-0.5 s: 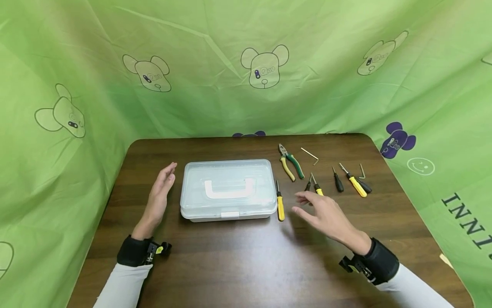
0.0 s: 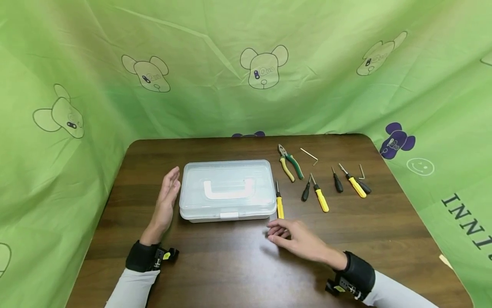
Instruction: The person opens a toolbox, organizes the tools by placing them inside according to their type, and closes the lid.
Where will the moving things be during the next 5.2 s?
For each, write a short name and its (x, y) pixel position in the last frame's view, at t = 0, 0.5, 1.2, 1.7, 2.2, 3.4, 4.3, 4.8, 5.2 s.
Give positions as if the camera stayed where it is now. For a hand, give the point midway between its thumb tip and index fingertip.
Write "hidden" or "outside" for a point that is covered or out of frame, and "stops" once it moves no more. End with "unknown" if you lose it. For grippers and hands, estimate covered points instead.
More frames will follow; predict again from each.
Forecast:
left hand: (180, 174) (182, 175) (185, 175) (187, 174) (189, 176) stops
right hand: (273, 233) (258, 233) (245, 225) (239, 224) (236, 222) stops

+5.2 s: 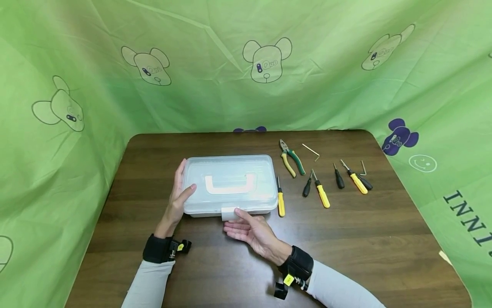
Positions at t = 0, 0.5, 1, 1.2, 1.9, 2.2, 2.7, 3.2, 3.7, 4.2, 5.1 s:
right hand: (238, 214) (238, 218) (239, 220) (241, 223) (250, 222) (261, 229) (288, 215) (284, 192) (272, 188) (268, 189) (268, 179)

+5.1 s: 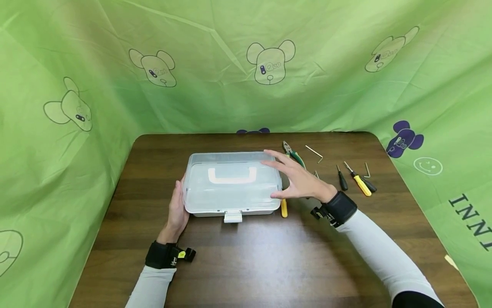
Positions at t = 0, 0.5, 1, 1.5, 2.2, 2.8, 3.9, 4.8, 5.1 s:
white plastic toolbox with clear lid: (233, 184) (233, 182) (233, 181) (232, 180) (232, 175) stops
right hand: (270, 180) (270, 168) (270, 162) (271, 149) (273, 130) (273, 123) (273, 130) (273, 137) (275, 139)

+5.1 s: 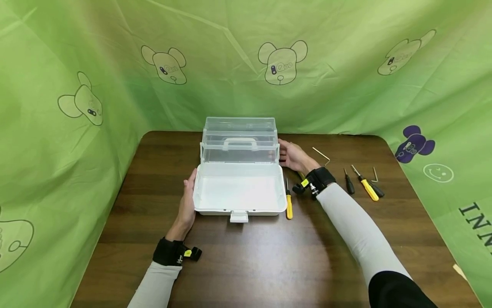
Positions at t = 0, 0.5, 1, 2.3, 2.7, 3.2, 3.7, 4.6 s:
left hand: (195, 174) (195, 174) (196, 174) (197, 172) (198, 170) (200, 168) stops
right hand: (283, 140) (281, 143) (280, 146) (296, 146) (305, 148) (304, 159) (304, 169) (307, 172)

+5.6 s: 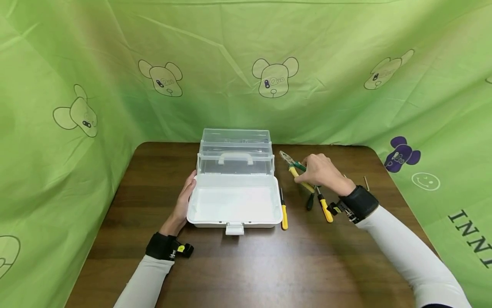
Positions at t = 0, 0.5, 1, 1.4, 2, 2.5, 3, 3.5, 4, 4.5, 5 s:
green and yellow pliers: (297, 169) (284, 170) (258, 183) (245, 198) (240, 205) (237, 209) stops
right hand: (306, 178) (293, 177) (274, 192) (264, 206) (255, 212) (252, 213) (245, 214) (246, 212) (247, 212) (260, 190) (284, 179)

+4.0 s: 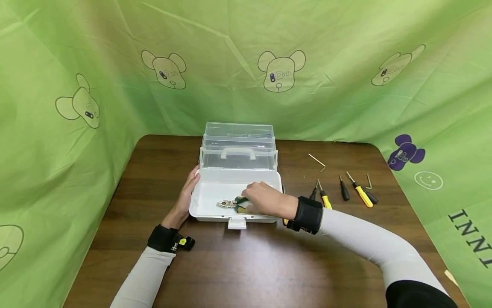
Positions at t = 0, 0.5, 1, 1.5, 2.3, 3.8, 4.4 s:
yellow-handled screwdriver: (286, 221) (286, 221) (286, 221) (286, 221) (286, 221) (289, 208) (288, 210)
right hand: (250, 207) (264, 186) (288, 175) (303, 178) (303, 194) (293, 207) (294, 211)

